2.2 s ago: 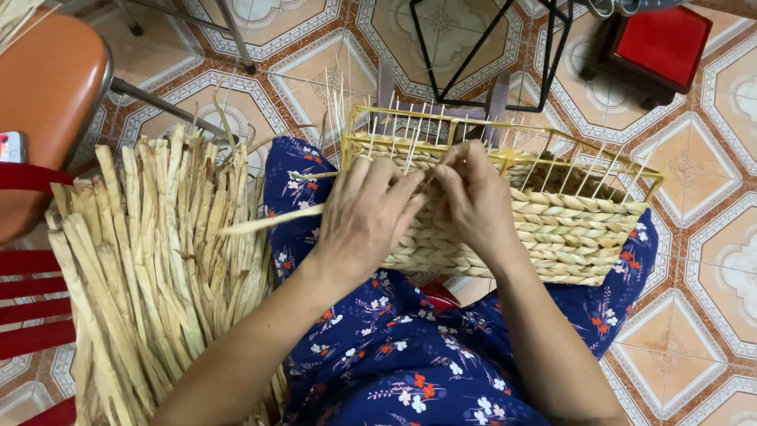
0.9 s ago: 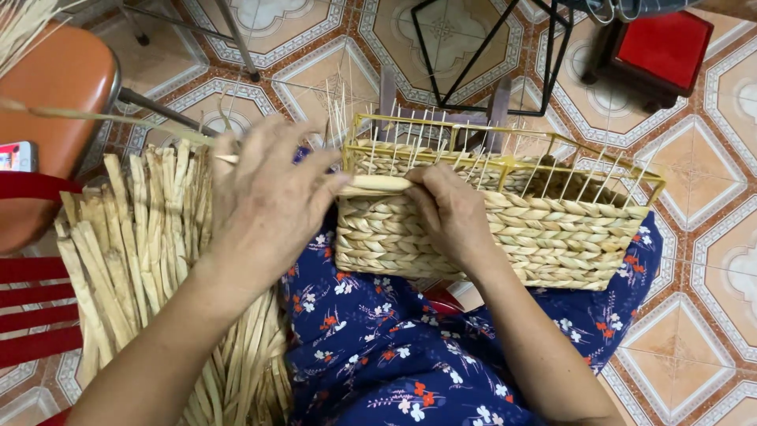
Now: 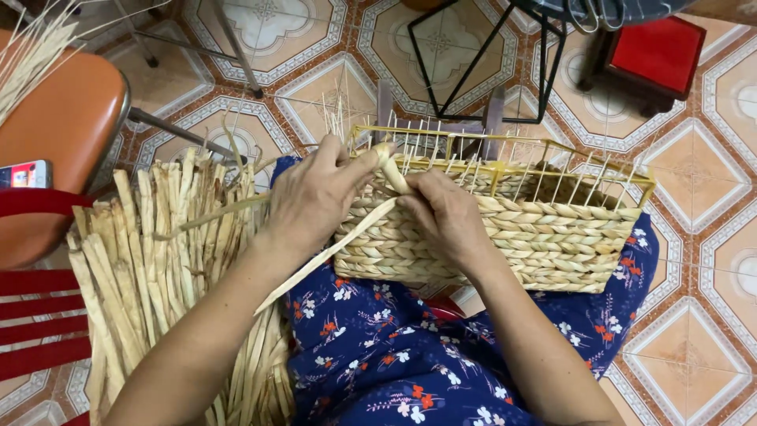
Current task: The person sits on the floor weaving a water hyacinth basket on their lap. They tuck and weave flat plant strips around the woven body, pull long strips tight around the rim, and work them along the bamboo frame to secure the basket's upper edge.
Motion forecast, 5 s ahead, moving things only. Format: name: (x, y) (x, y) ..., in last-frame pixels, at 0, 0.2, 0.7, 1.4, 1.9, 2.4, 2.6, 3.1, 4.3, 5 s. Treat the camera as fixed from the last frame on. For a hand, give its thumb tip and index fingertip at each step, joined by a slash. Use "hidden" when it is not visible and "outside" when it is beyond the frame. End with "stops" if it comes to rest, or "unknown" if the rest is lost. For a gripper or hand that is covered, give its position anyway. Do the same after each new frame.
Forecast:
long pale greenish hyacinth strip: (242, 206) (257, 221) (326, 166) (223, 209) (229, 225) (257, 207) (214, 216) (250, 234) (185, 215) (238, 180)
short cream hyacinth strip: (325, 254) (335, 260) (329, 251) (290, 227) (383, 221) (293, 262) (277, 205) (356, 120) (325, 197) (335, 251)
left hand: (372, 181)/(384, 155) (372, 180)/(367, 178) (325, 176)/(328, 167) (393, 180)/(392, 181) (380, 201)/(374, 185) (384, 207)/(384, 191) (372, 191)/(371, 181) (384, 188)/(371, 186) (321, 203)/(322, 182) (362, 200)/(363, 182)
right hand: (402, 199)/(407, 184) (403, 195)/(409, 186) (399, 198)/(406, 187) (420, 186)/(420, 174) (403, 193)/(398, 183) (417, 174)/(415, 172) (405, 189)/(400, 172) (398, 186)/(402, 180) (362, 204)/(360, 177) (370, 187)/(367, 175)

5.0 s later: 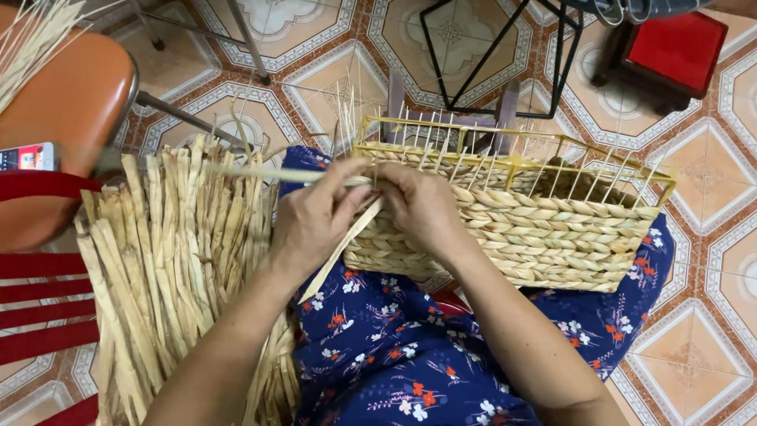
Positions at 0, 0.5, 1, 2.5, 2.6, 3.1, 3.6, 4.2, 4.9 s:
woven basket with yellow frame: (506, 218) (502, 216) (503, 217) (502, 220) (502, 222) (502, 221) (505, 221) (439, 232) (505, 279)
long pale greenish hyacinth strip: (248, 172) (252, 182) (236, 189) (332, 240) (328, 249) (325, 198) (337, 205) (371, 222) (482, 321)
short cream hyacinth strip: (343, 246) (359, 203) (319, 133) (315, 186) (306, 187) (336, 185) (401, 208) (554, 262) (562, 298)
left hand: (374, 195)/(375, 178) (360, 210)/(349, 189) (351, 195)/(335, 176) (300, 183)/(291, 175) (283, 188)/(276, 171) (341, 194)/(327, 169) (343, 183)/(342, 186) (308, 135)/(315, 119) (356, 246)/(355, 211)
right hand: (381, 182)/(378, 171) (391, 171)/(392, 165) (366, 177)/(370, 157) (399, 191)/(391, 180) (381, 186)/(379, 171) (371, 182)/(369, 174) (345, 187)/(360, 175) (687, 262)/(727, 276) (637, 295)/(657, 276)

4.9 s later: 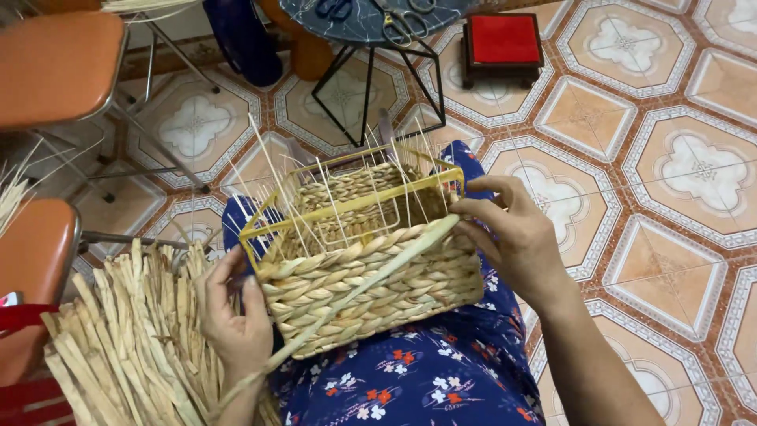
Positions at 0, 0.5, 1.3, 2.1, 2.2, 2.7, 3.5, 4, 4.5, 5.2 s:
woven basket with yellow frame: (364, 254) (354, 255) (350, 256) (354, 250) (352, 250) (346, 251) (350, 255) (363, 252) (372, 248) (378, 250)
long pale greenish hyacinth strip: (355, 293) (391, 120) (302, 254) (270, 254) (280, 255) (246, 351) (371, 299) (370, 316) (380, 318) (387, 319)
short cream hyacinth strip: (397, 248) (431, 263) (442, 269) (420, 219) (420, 205) (422, 223) hidden hidden hidden hidden
left hand: (248, 279)/(234, 252) (442, 221)/(443, 208) (463, 268)/(426, 241) (429, 246)/(415, 228) (425, 250)/(410, 236) (434, 260)/(435, 249) (280, 340)/(265, 313) outside unknown
right hand: (459, 224)/(459, 203) (465, 214)/(460, 204) (447, 217)/(446, 213) (435, 222)/(438, 212) (438, 216)/(440, 206) (438, 221)/(430, 213) (433, 217)/(435, 211) (438, 216)/(447, 216) (454, 218)/(456, 219) (458, 220)/(464, 220)

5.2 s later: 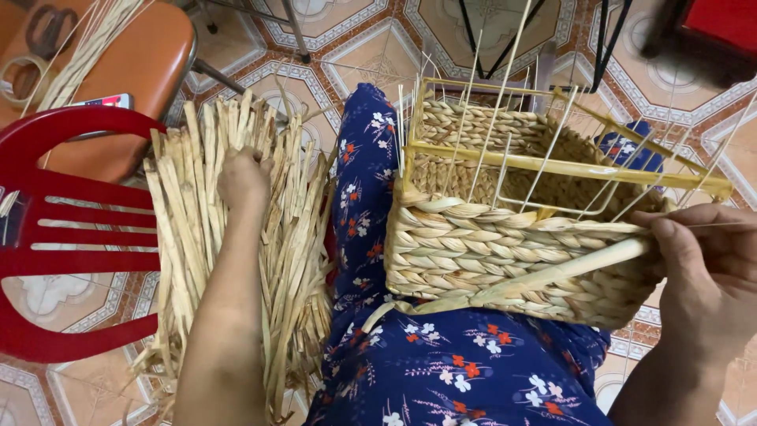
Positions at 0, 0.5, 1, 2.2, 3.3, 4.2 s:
woven basket with yellow frame: (532, 213) (534, 211) (506, 217) (523, 227) (521, 231) (523, 221)
long pale greenish hyacinth strip: (509, 288) (510, 281) (484, 292) (621, 264) (514, 226) (455, 208)
long tan hyacinth strip: (251, 160) (228, 166) hidden (435, 311) (467, 302) (552, 281)
left hand: (269, 162)/(257, 161) (204, 110)/(212, 109) unknown
right hand: (669, 223)/(679, 227) (670, 221)/(679, 223) (665, 228)/(684, 225) (651, 213)/(657, 213) (602, 240)/(614, 223) (599, 242)/(601, 230)

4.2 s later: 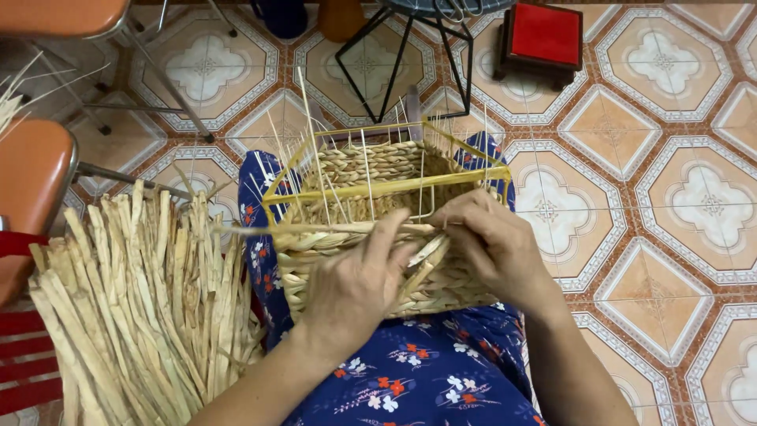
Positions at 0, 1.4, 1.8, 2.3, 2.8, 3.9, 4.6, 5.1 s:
woven basket with yellow frame: (384, 225) (393, 225) (394, 224) (389, 220) (390, 217) (392, 216) (402, 220) (396, 226)
long pale greenish hyacinth strip: (325, 228) hidden (390, 286) (406, 246) (328, 182) hidden hidden hidden
long tan hyacinth strip: (422, 269) (292, 287) (266, 278) (258, 296) (264, 303) (403, 258) (403, 262) (401, 267)
left hand: (415, 253)/(414, 221) (437, 253)/(438, 227) (388, 244)/(378, 228) (390, 262)/(379, 248) (403, 260)/(384, 240) (413, 239)/(407, 223) (420, 255)/(411, 234) (411, 254)/(408, 237)
right hand: (448, 226)/(444, 217) (452, 213)/(450, 202) (432, 225)/(431, 213) (459, 220)/(457, 209) (414, 218)/(418, 203) (496, 56)/(485, 61) (425, 219)/(415, 225) (417, 223)/(400, 228)

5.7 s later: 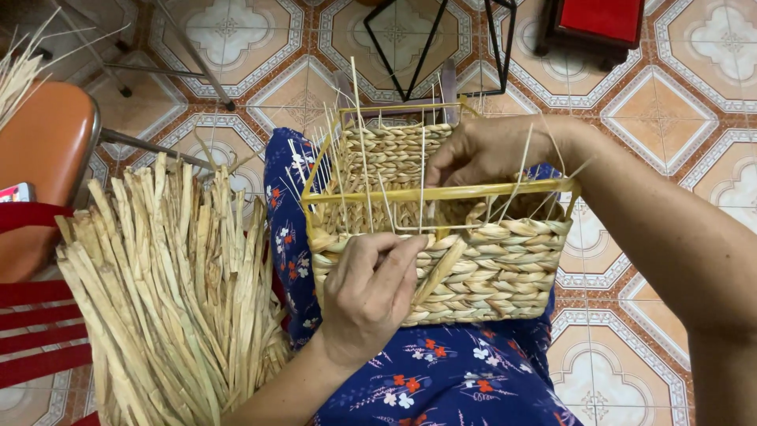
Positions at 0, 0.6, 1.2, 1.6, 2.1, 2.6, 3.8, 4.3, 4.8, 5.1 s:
long pale greenish hyacinth strip: hidden hidden (387, 276) (418, 261) (371, 250) (405, 232) (409, 237) (392, 239) (427, 170) (352, 216)
long tan hyacinth strip: (436, 272) (436, 272) (436, 272) (436, 272) (436, 272) (198, 282) (273, 250) (269, 260) (264, 269) (372, 255)
left hand: (407, 257)/(415, 236) (413, 260)/(422, 241) (381, 292)/(376, 283) (372, 317)/(377, 302) (349, 286)/(313, 252) (385, 260)/(391, 224) (402, 267)/(393, 233) (364, 249)/(383, 243) (415, 234)/(421, 215) (359, 225)/(355, 211)
right hand: (444, 195)/(431, 198) (441, 204)/(427, 209) (490, 111)/(475, 103) (501, 235)/(512, 228) (601, 205)/(582, 187) (461, 242)/(459, 210) (445, 201)/(448, 197) (419, 230)/(411, 216) (433, 203)/(428, 199) (406, 223)/(400, 206)

